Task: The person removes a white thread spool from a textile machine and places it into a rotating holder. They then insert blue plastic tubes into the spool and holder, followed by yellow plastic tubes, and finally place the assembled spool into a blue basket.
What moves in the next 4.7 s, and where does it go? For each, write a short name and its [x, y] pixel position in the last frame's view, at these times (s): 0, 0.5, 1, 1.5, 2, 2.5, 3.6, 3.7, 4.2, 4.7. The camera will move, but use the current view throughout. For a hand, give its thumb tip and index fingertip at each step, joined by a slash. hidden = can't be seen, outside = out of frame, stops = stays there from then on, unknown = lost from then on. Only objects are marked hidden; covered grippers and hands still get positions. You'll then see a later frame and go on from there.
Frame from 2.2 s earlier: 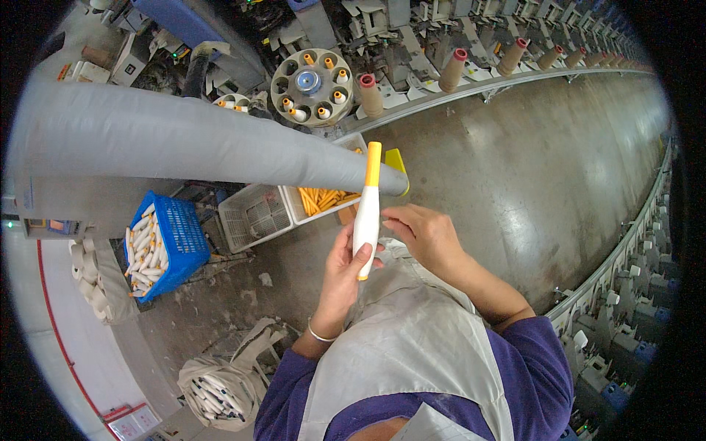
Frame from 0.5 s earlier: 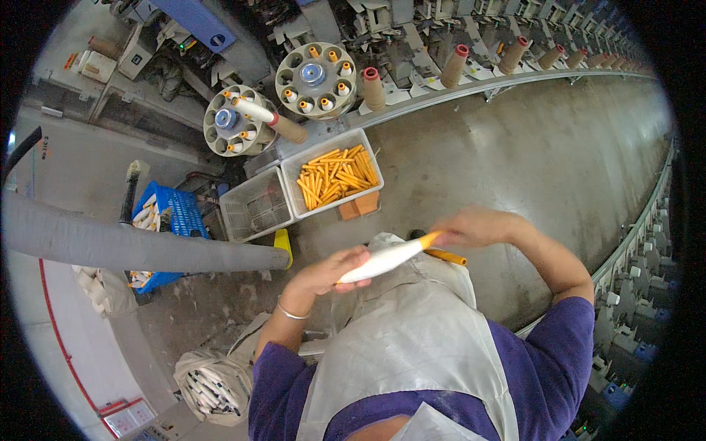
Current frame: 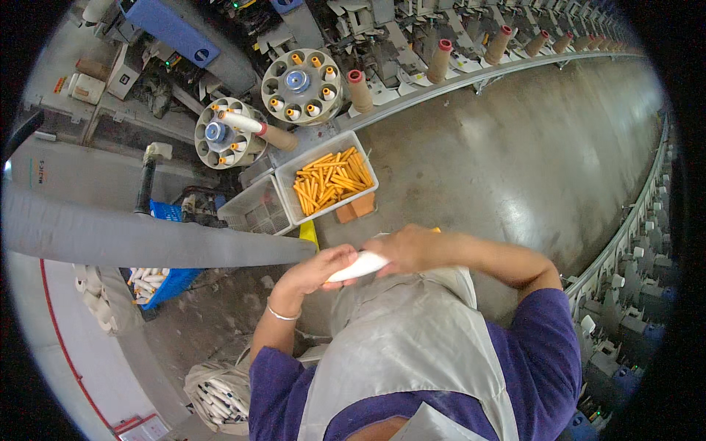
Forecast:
white yarn bobbin with yellow tube: [362, 266] [381, 238] [383, 231] [387, 235] [400, 266] [384, 240] [330, 253] [336, 253] [350, 254] [321, 234]
left hand: [351, 252]/[360, 261] [355, 241]/[372, 253] [353, 235]/[376, 248] [358, 235]/[376, 253] [386, 255]/[394, 268] [352, 239]/[368, 257] [281, 206]/[297, 206] [291, 201]/[305, 204] [312, 195]/[321, 204] [259, 201]/[272, 206]
right hand: [388, 271]/[377, 250] [434, 209]/[434, 212] [436, 208]/[426, 188] [461, 168]/[456, 162] [432, 265]/[418, 244] [460, 191]/[455, 183] [364, 262]/[355, 255] [365, 251]/[358, 241] [374, 256]/[375, 251] [428, 259]/[425, 258]

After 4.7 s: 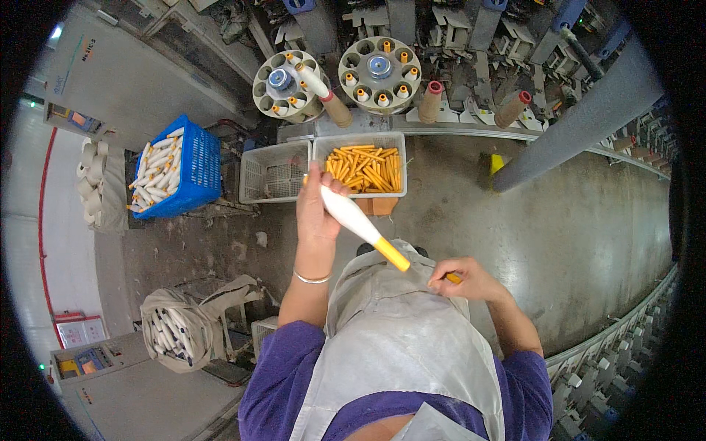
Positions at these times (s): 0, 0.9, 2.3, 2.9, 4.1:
white yarn bobbin with yellow tube: [355, 220] [254, 210] [383, 77] [348, 50] hidden
left hand: [310, 164]/[319, 174] [228, 214]/[241, 201] [381, 69]/[395, 78] [379, 76]/[377, 75] [173, 213]/[175, 212]
right hand: [439, 285]/[437, 282] [550, 183]/[545, 183] [417, 66]/[417, 58] [355, 55]/[349, 44] [316, 152]/[318, 149]

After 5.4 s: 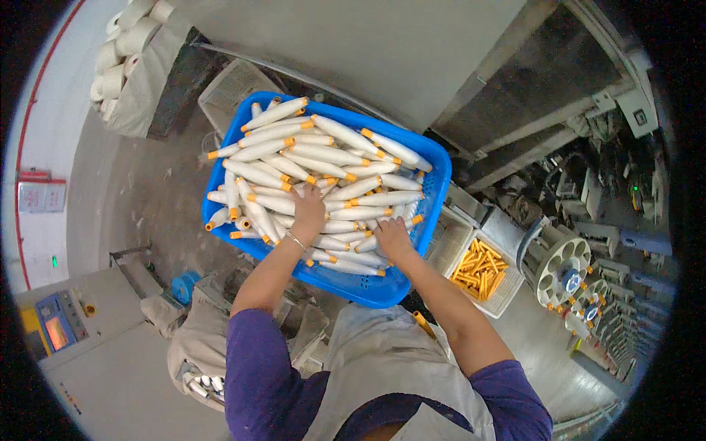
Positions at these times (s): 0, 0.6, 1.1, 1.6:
bunch of white yarn bobbins: [309, 205] [387, 216] [529, 326] [570, 323]
white yarn bobbin with orange tube: [386, 234] [506, 284] [551, 309] [588, 302]
left hand: [317, 211]/[315, 202] [397, 237]/[396, 218] [556, 283]/[554, 276] [602, 291]/[600, 275]
right hand: [382, 238]/[375, 230] [500, 294]/[500, 280] [549, 338]/[547, 329] [576, 362]/[575, 357]

